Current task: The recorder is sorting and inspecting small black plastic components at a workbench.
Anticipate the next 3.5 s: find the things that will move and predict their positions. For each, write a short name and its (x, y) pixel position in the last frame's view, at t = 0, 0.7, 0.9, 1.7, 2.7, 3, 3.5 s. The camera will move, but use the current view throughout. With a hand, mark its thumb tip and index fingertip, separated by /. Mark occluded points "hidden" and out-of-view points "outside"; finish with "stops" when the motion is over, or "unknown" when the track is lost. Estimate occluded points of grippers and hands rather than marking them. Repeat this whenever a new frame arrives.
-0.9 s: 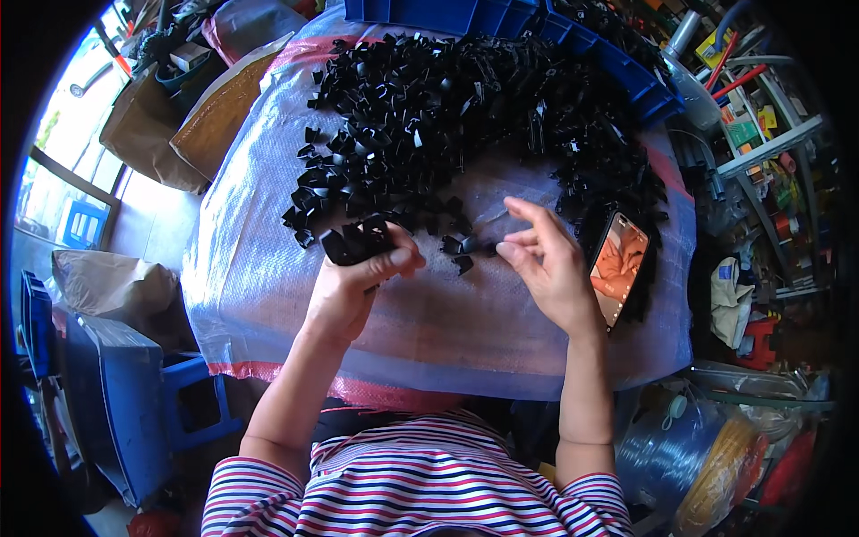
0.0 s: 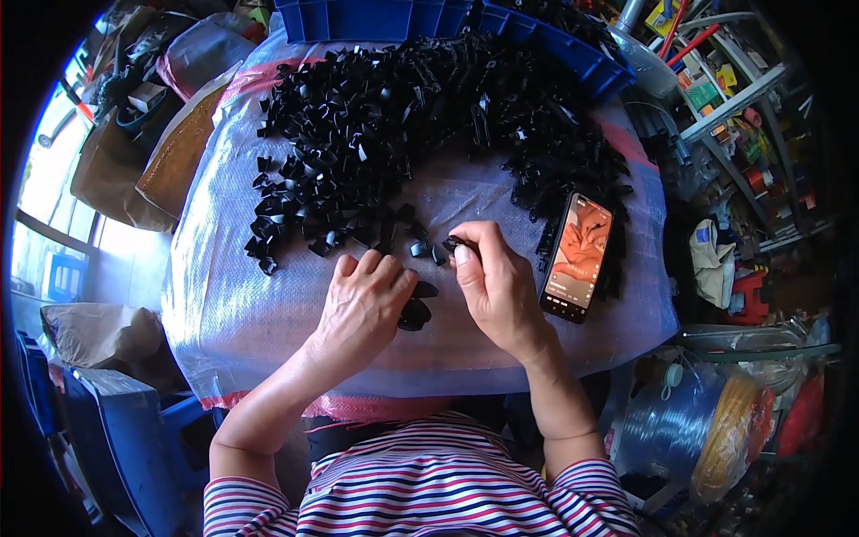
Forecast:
bunch of black plastic clips: (415, 305) (360, 273) (366, 275) (363, 257) (357, 272) (399, 272) (470, 207)
small black plastic clip: (455, 247) (438, 290) (435, 302) (443, 294) (434, 255) hidden hidden
left hand: (396, 300)/(405, 280) (410, 288)/(409, 264) (411, 286)/(405, 262) (406, 261)/(404, 251) (402, 273)/(403, 257) (413, 275)/(433, 265) (459, 198)/(502, 203)
right hand: (462, 250)/(463, 235) (425, 301)/(430, 268) (416, 303)/(421, 271) (447, 310)/(445, 270) (421, 291)/(430, 263) (407, 310)/(436, 242) (457, 248)/(492, 179)

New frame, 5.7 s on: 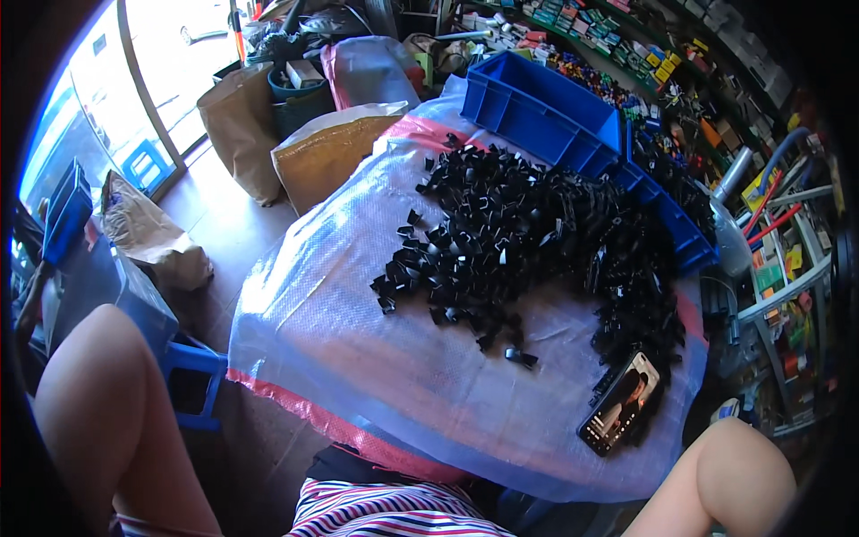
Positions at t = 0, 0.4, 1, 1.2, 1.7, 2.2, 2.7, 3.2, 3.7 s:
long black plastic piece: hidden hidden hidden (543, 278) (543, 365) (552, 380) (540, 391) (524, 381) (509, 380)
small black plastic clip: hidden hidden hidden hidden (480, 368) (480, 368) (517, 372) (505, 361) hidden
right hand: (779, 272)/(770, 236) (634, 378)/(650, 346) (567, 282)/(568, 263) (544, 308)/(542, 286) (539, 381)/(555, 353) (541, 383)/(550, 369) (518, 382)/(531, 370) (530, 392)/(529, 378) (515, 382)/(508, 384)

